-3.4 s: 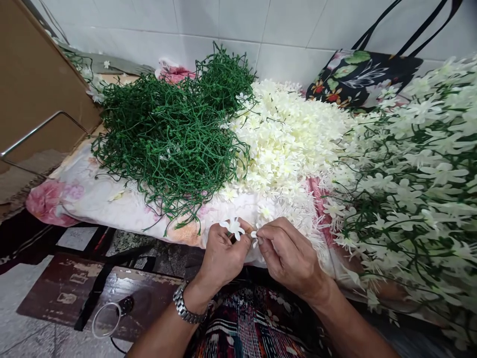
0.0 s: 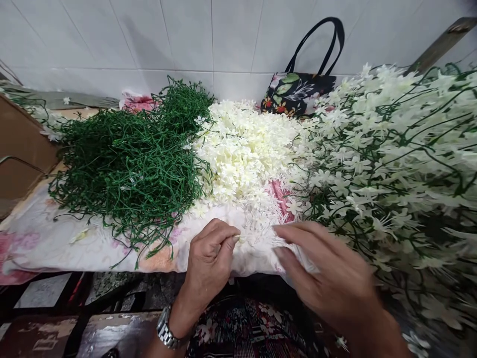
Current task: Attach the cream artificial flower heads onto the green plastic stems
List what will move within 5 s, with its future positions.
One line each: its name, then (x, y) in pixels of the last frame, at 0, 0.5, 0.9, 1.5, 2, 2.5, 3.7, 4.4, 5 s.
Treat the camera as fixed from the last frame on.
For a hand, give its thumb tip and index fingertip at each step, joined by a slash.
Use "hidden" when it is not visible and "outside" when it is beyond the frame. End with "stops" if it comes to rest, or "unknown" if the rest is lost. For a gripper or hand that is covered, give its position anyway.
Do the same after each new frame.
left hand: (232, 233)/(242, 240) (231, 244)/(236, 249) (231, 240)/(228, 251) (230, 240)/(231, 252) (220, 233)/(225, 239) (219, 233)/(230, 234) (209, 201)/(217, 206) (163, 236)/(173, 233) (162, 222)/(175, 221)
right hand: (281, 253)/(275, 234) (245, 244)/(243, 252) (236, 249)/(236, 256) (242, 247)/(238, 247) (253, 239)/(245, 244) (253, 241)/(244, 245) (264, 231)/(249, 227) (261, 229)/(252, 226) (254, 235)/(244, 234)

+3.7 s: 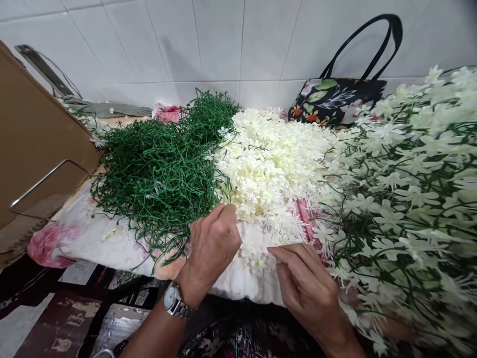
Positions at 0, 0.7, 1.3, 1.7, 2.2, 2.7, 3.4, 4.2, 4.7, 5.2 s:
branched green plastic stem: hidden hidden (194, 227) (217, 244) (226, 256) (216, 268) (219, 285) (214, 308) (213, 311) (213, 330)
left hand: (226, 217)/(234, 223) (179, 248)/(189, 246) (179, 234)/(191, 233) (200, 265)/(213, 263) (226, 288)/(238, 281) (215, 279)/(214, 293) (213, 295)/(221, 283) (208, 305)/(207, 324) (210, 305)/(206, 324) (217, 333)/(199, 352)
right hand: (284, 259)/(268, 253) (282, 257)/(271, 252) (272, 262)/(261, 260) (251, 272)/(237, 265) (243, 271)/(240, 279) (232, 284)/(226, 287) (229, 293)/(218, 296) (220, 308)/(211, 314) (216, 311)/(213, 311) (220, 334)/(229, 356)

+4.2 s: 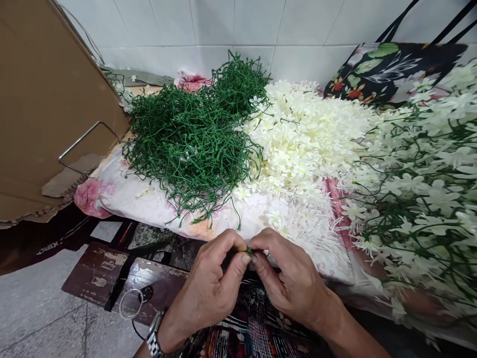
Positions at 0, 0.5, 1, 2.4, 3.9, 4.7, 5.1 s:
branched green plastic stem: (250, 253) (246, 256) (245, 272) (308, 249) (286, 238) (287, 235) (273, 227)
left hand: (242, 251)/(243, 264) (244, 251)/(239, 265) (249, 274)/(233, 285) (245, 219)/(256, 212) (284, 238)/(288, 247) (288, 234)/(288, 240) (272, 229)/(279, 229)
right hand: (256, 252)/(248, 256) (251, 255)/(245, 257) (252, 275)/(258, 293) (316, 253)/(301, 247) (313, 229)/(301, 235) (322, 225)/(311, 222) (316, 228)/(305, 230)

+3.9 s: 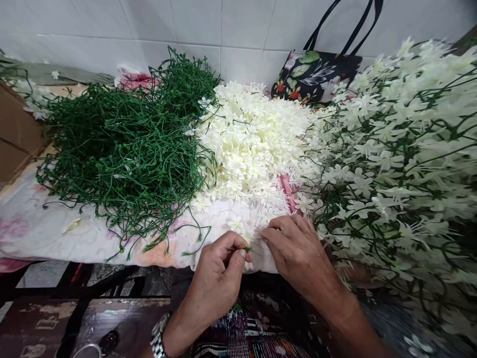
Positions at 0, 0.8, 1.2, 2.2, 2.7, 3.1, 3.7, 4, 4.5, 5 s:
branched green plastic stem: (246, 250) (246, 248) (234, 240) (228, 250) (231, 265) (229, 270) (232, 269) (220, 262) (222, 261) (235, 265)
cream flower head: (247, 237) (247, 237) (246, 235) (237, 252) (241, 260) (241, 263) (242, 265) (236, 261) (245, 261) (246, 261)
thin white plastic stamen: hidden (267, 226) (261, 231) (248, 249) (247, 262) (246, 263) (245, 265) (245, 266) (254, 263) hidden
left hand: (244, 250)/(249, 259) (246, 247)/(248, 252) (232, 242)/(239, 241) (233, 249)/(234, 244) (232, 262)/(243, 264) (228, 265)/(240, 265) (235, 262)/(245, 267) (233, 259)/(233, 262) (220, 259)/(232, 260) (231, 262)/(242, 274)
right hand: (271, 233)/(263, 241) (277, 229)/(266, 229) (272, 233)/(263, 237) (258, 252)/(248, 255) (253, 259)/(245, 264) (251, 261)/(243, 269) (247, 262)/(242, 269) (238, 274)/(234, 239) (249, 263)/(246, 270) (252, 262)/(248, 273)

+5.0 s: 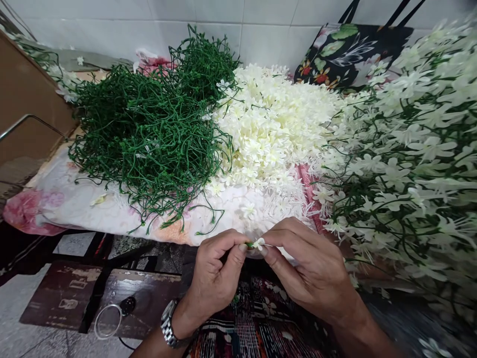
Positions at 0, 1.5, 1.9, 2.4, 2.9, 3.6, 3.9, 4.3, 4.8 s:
branched green plastic stem: (248, 245) (252, 245) (254, 246) (251, 250) (254, 245) (252, 241) (242, 252) (239, 257) (243, 254)
cream flower head: (259, 244) (259, 245) (260, 247) (258, 253) (258, 246) (258, 241) (244, 226) (232, 224) (220, 251)
thin white plastic stamen: hidden hidden (269, 246) hidden hidden (268, 241) (255, 243) (240, 246) (221, 250)
left hand: (245, 242)/(255, 254) (249, 243)/(258, 256) (251, 243)/(257, 258) (252, 245)/(253, 268) (251, 242)/(253, 265) (246, 238)/(251, 255) (235, 229)/(240, 239) (232, 223)/(234, 233) (251, 248)/(255, 249)
right hand: (266, 243)/(262, 253) (271, 245)/(261, 250) (269, 248)/(261, 252) (266, 250)/(259, 258) (266, 245)/(260, 256) (271, 242)/(263, 246) (254, 266)/(240, 260) (250, 265)/(237, 271) (260, 255)/(244, 254)

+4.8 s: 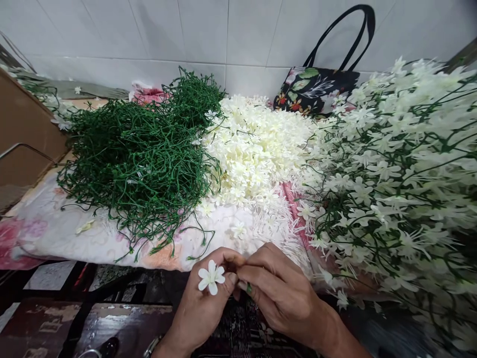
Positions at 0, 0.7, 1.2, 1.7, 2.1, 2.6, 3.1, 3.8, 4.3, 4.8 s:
branched green plastic stem: (233, 278) (224, 245) (242, 250) (218, 240) (205, 241) (218, 254) (221, 259) (225, 263) (238, 260) (235, 261)
cream flower head: (211, 276) (218, 248) (246, 244) (211, 244) (194, 245) (207, 256) (211, 262) (215, 266) (226, 261) (224, 261)
cream flower head: (238, 230) (238, 230) (241, 230) (240, 232) (236, 246) (248, 264) (249, 263) (256, 273) (268, 272) (267, 275)
thin white plastic stamen: hidden hidden hidden (277, 234) (286, 245) (259, 263) (254, 266) (266, 279) (279, 279) (279, 284)
thin white plastic stamen: (212, 275) (218, 247) (252, 240) (212, 242) hidden hidden hidden hidden hidden hidden
left hand: (241, 271)/(245, 272) (225, 243)/(236, 238) (227, 252)/(246, 240) (231, 230)/(238, 231) (239, 244)/(230, 243) (251, 258)/(244, 263) (254, 264)/(247, 264) (258, 269)/(252, 268) (270, 267)/(260, 264) (271, 269)/(262, 268)
right hand: (249, 278)/(233, 279) (274, 235)/(270, 243) (277, 236)/(267, 238) (282, 233)/(276, 237) (281, 246)/(278, 247) (258, 266)/(259, 270) (255, 265)/(251, 267) (321, 340)/(287, 316) unknown

